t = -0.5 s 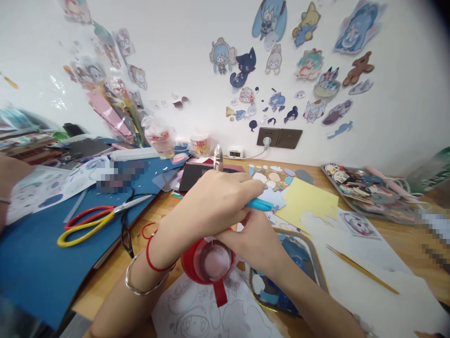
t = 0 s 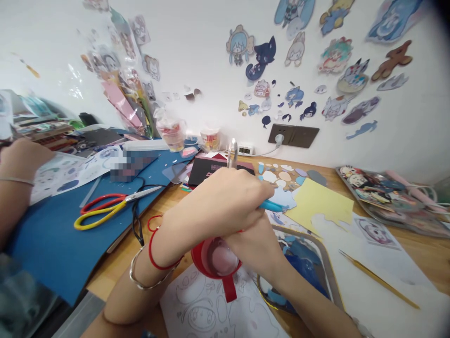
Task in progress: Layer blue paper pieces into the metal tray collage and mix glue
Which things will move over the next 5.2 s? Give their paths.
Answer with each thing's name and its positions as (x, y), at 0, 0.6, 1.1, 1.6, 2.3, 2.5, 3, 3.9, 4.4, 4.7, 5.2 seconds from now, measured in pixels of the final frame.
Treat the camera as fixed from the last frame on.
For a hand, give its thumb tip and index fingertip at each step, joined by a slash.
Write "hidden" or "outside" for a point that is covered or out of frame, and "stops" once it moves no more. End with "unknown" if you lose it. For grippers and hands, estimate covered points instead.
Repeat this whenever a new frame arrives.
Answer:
white glue bottle: (237, 230) (221, 236) (223, 217) (227, 215) (224, 220) (219, 226) (217, 232) (228, 233) (253, 216) (249, 209) (247, 206)
blue glue nozzle cap: (271, 206) (265, 200) (234, 196) (237, 182) (240, 178) (240, 176) (242, 173) (232, 171) (216, 194) (210, 196) (215, 195)
left hand: (251, 200)/(249, 208) (252, 200)/(246, 208) (222, 204)/(223, 206) (231, 197)/(225, 195) (246, 179)/(235, 184) (241, 177)/(233, 186) (235, 176)/(229, 191) (229, 177)/(217, 191) (207, 191)/(206, 199) (199, 191)/(204, 200) (207, 191)/(209, 199)
right hand: (224, 221)/(219, 221) (229, 222)/(228, 225) (219, 225)/(217, 215) (227, 220)/(226, 194) (227, 226)/(220, 205) (225, 232)/(215, 210) (221, 239)/(211, 224) (234, 242)/(220, 229) (257, 222)/(259, 211) (251, 217)/(259, 205) (249, 216)/(258, 204)

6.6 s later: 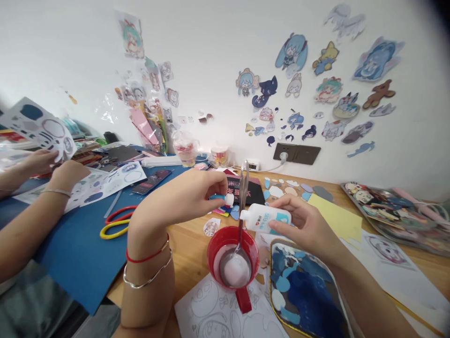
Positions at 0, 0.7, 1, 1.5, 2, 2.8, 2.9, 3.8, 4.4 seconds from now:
white glue bottle: (266, 219) (267, 207) (268, 206) (269, 204) (271, 207) (275, 213) (279, 213) (279, 216) (280, 204)
blue glue nozzle cap: (222, 198) (234, 196) (235, 196) (236, 192) (242, 194) (250, 202) (254, 203) (261, 208) (283, 182)
left hand: (225, 199)/(224, 198) (238, 199)/(248, 196) (239, 199)/(249, 196) (252, 197)/(255, 195) (261, 198)/(259, 201) (278, 205)/(275, 206) (284, 207)/(279, 208) (294, 210)/(280, 220) (281, 212)/(268, 150)
right hand: (270, 222)/(271, 210) (276, 210)/(278, 201) (276, 211)/(277, 199) (282, 208)/(274, 190) (286, 206)/(277, 190) (281, 218)/(283, 195) (287, 216)/(287, 196) (293, 212)/(292, 194) (280, 213)/(284, 203)

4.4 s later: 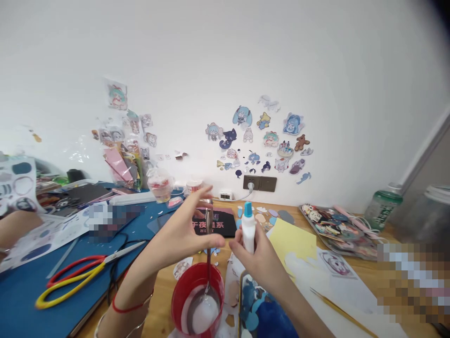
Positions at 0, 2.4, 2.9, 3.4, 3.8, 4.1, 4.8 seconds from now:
white glue bottle: (248, 232) (165, 241) (165, 241) hidden hidden hidden hidden
blue glue nozzle cap: (248, 210) (162, 233) (162, 233) hidden hidden hidden hidden
long metal ladle: (209, 256) (209, 256) (208, 243) (194, 232) stops
green-label plastic water bottle: (383, 207) hidden (295, 253) (275, 266) (258, 276) stops

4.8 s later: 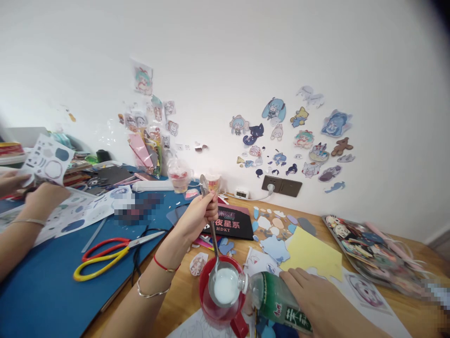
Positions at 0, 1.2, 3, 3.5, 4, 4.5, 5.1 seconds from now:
long metal ladle: (214, 238) (216, 240) hidden (192, 244) (214, 255) (242, 252) (240, 258)
green-label plastic water bottle: (280, 300) (277, 299) outside outside hidden hidden hidden
right hand: (305, 325)/(279, 283) (308, 322)/(277, 279) outside (435, 235)/outside (376, 225)/(375, 213) (233, 257)/(227, 256) (240, 258)/(236, 260)

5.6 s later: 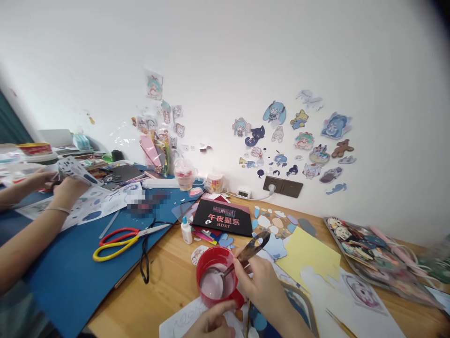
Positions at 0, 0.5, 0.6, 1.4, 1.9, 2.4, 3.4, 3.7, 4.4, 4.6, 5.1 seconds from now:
red plastic mug: (218, 277) (216, 272) (216, 269) (250, 238) (243, 238) (242, 238) (241, 239) (240, 236) (242, 240) (242, 241) (240, 237)
long metal ladle: (238, 260) (238, 263) (239, 262) (293, 243) (281, 236) (279, 237) (274, 236) (275, 233) (278, 252) (276, 237) (274, 251)
right hand: (238, 259)/(233, 261) (237, 261)/(228, 262) (238, 261)/(229, 263) (287, 243)/(281, 241) (277, 237)/(271, 238) (272, 239)/(266, 238) (271, 238)/(266, 238) (277, 231)/(275, 229) (272, 249)/(265, 248) (271, 239)/(267, 236) (274, 253)/(267, 249)

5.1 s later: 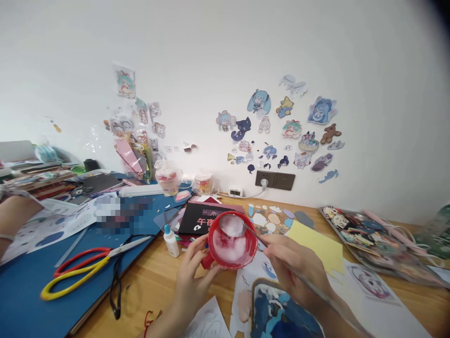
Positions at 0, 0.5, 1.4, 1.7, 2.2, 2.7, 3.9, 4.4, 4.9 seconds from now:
long metal ladle: (274, 253) (266, 264) (273, 263) (268, 239) (276, 252) (273, 251) (267, 244) (272, 229) (280, 246)
right hand: (274, 256)/(265, 252) (256, 260)/(249, 252) (264, 253)/(252, 252) (262, 235)/(257, 237) (266, 245)/(254, 244) (263, 247)/(254, 251) (258, 243)/(248, 243) (269, 227)/(262, 229) (273, 245)/(262, 241)

